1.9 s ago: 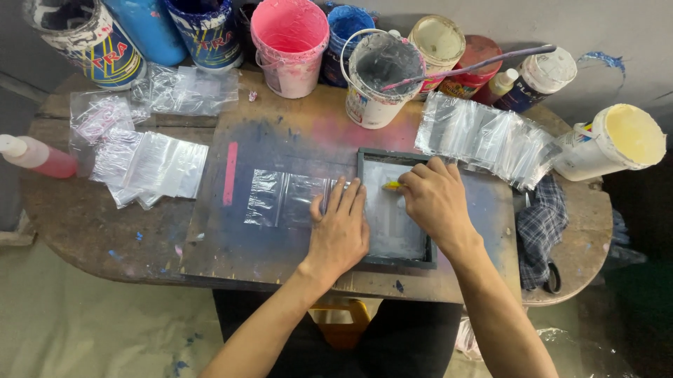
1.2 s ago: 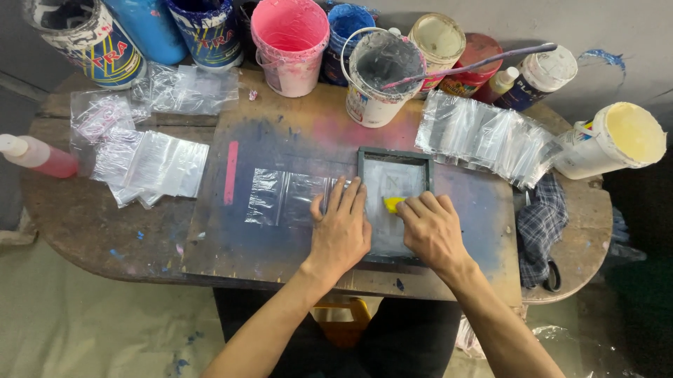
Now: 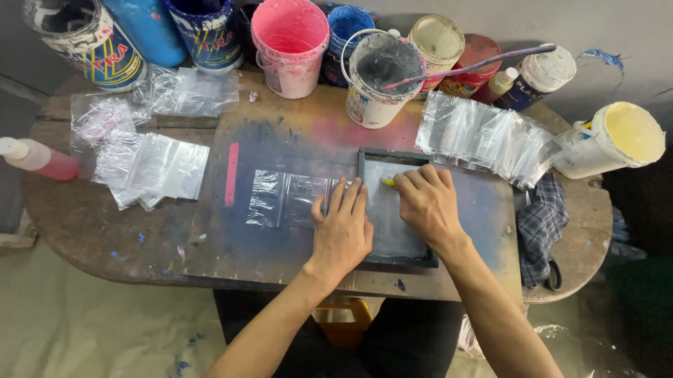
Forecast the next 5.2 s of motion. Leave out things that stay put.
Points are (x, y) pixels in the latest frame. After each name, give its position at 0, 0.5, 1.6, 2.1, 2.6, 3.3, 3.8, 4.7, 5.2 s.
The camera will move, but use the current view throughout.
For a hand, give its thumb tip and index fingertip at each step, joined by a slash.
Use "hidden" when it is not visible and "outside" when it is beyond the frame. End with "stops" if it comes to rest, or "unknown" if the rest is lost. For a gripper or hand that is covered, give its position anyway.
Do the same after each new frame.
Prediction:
yellow squeegee: (389, 182) (395, 243) (398, 235) (395, 202) (402, 226) (398, 233) (390, 204) (390, 215) (415, 205)
right hand: (397, 178)/(396, 182) (409, 246)/(400, 249) (409, 237)/(410, 235) (406, 205)/(404, 207) (409, 230)/(410, 230) (406, 239)/(402, 239) (396, 210)/(394, 212) (392, 220)/(393, 220) (428, 202)/(433, 199)

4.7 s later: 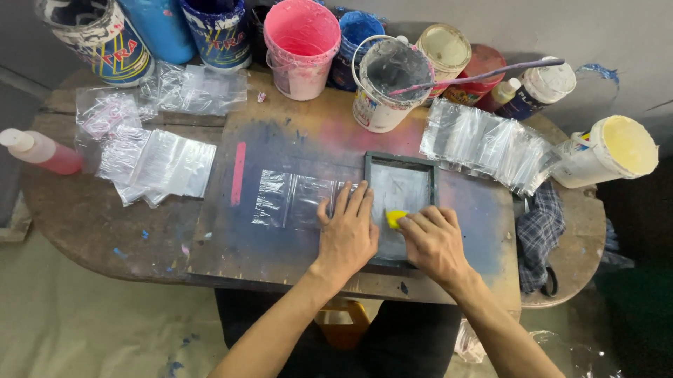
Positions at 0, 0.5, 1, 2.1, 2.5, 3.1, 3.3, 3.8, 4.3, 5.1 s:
yellow squeegee: (395, 218) (419, 209) (403, 185) (399, 201) (397, 205) (406, 218) (401, 237) (401, 237) (399, 241) (391, 236)
right hand: (397, 224)/(398, 224) (432, 207)/(437, 204) (410, 188)/(415, 184) (412, 205)/(407, 201) (411, 207)/(406, 210) (420, 223)/(414, 226) (414, 242)/(409, 246) (410, 243)/(409, 245) (404, 248)/(404, 249) (395, 243)/(396, 241)

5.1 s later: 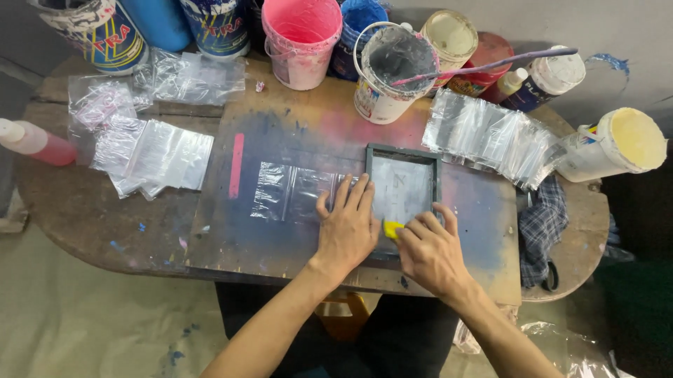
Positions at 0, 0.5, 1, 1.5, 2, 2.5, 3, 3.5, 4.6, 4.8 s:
yellow squeegee: (392, 229) (391, 215) (400, 219) (400, 215) (399, 245) (401, 195) (400, 175) (398, 232) (416, 201) (406, 216)
right hand: (396, 236)/(398, 235) (392, 223)/(397, 226) (409, 224)/(409, 224) (409, 218)/(409, 217) (408, 249)/(409, 250) (408, 195)/(412, 197) (409, 178)/(410, 179) (407, 231)/(408, 233) (425, 204)/(427, 205) (415, 219)/(416, 221)

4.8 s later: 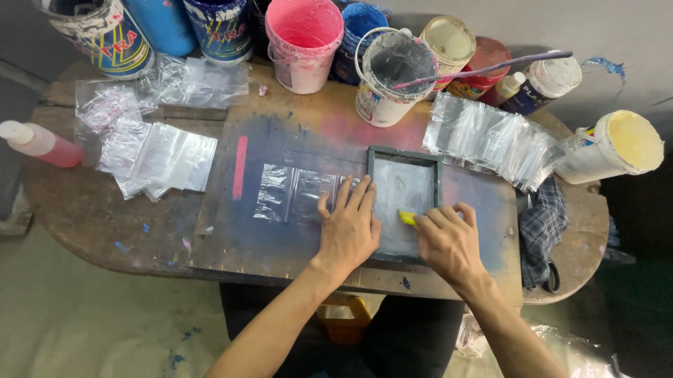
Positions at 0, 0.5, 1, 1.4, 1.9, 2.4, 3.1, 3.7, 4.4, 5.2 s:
yellow squeegee: (407, 217) (409, 226) (394, 204) (398, 241) (402, 185) (400, 246) (436, 221) stops
right hand: (416, 220)/(417, 222) (420, 230)/(421, 231) (404, 204)/(403, 209) (408, 239)/(408, 244) (412, 185)/(413, 188) (416, 244)/(411, 251) (442, 223)/(450, 216) (446, 220)/(458, 213) (463, 204)/(467, 205) (447, 215)/(443, 206)

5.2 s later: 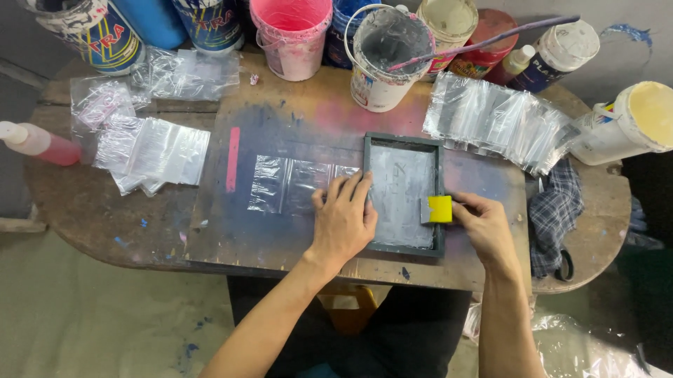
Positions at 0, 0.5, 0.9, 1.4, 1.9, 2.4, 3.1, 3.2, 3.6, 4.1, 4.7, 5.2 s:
yellow squeegee: (437, 209) (437, 209) (437, 209) (440, 211) (441, 211) (442, 212) (442, 213) (442, 214) (443, 213) (443, 213) (445, 213) (451, 211)
left hand: (367, 203)/(370, 176) (368, 205)/(370, 175) (367, 206)/(371, 175) (367, 207)/(371, 174) (367, 207)/(373, 173) (368, 207)/(376, 167) (369, 207)/(384, 171) (369, 207)/(384, 171) (369, 208)/(386, 173) (369, 209)/(390, 175) (370, 209)/(392, 177) (372, 205)/(369, 161)
right hand: (448, 201)/(445, 192) (449, 203)/(447, 191) (449, 204)/(447, 192) (450, 206)/(448, 191) (451, 207)/(449, 191) (452, 208)/(452, 192) (454, 208)/(453, 192) (454, 208)/(453, 192) (454, 209)/(453, 192) (455, 208)/(454, 192) (459, 208)/(458, 191) (464, 206)/(462, 188)

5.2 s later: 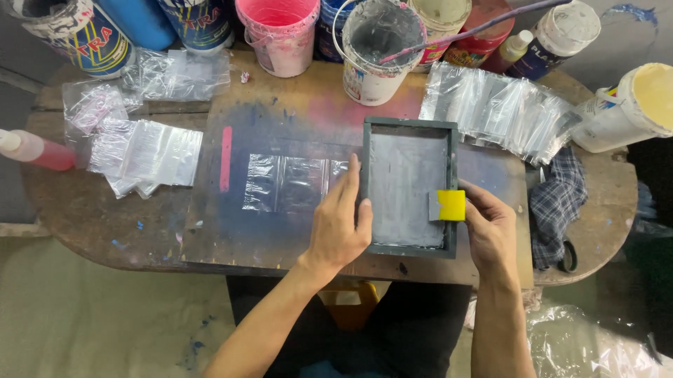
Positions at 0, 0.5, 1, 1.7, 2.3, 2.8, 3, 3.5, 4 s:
yellow squeegee: (448, 205) (385, 202) (356, 194) (364, 199) (371, 204) (388, 204) (384, 203) (393, 199) (392, 201)
dark-framed printing screen: (409, 188) (347, 190) (320, 186) (328, 188) (336, 192) (353, 192) (349, 191) (361, 188) (361, 190)
left hand: (365, 201)/(360, 157) (303, 204)/(296, 174) (280, 200)/(269, 170) (290, 200)/(279, 170) (299, 202)/(288, 172) (312, 201)/(306, 171) (307, 201)/(303, 170) (320, 197)/(316, 167) (322, 196)/(319, 167)
right hand: (460, 199)/(458, 180) (408, 202)/(406, 183) (545, 209)/(567, 204) (548, 216)/(549, 209) (537, 211)/(544, 214) (454, 198)/(460, 203) (425, 186)/(428, 192) (416, 203)/(412, 177) (413, 207)/(409, 179)

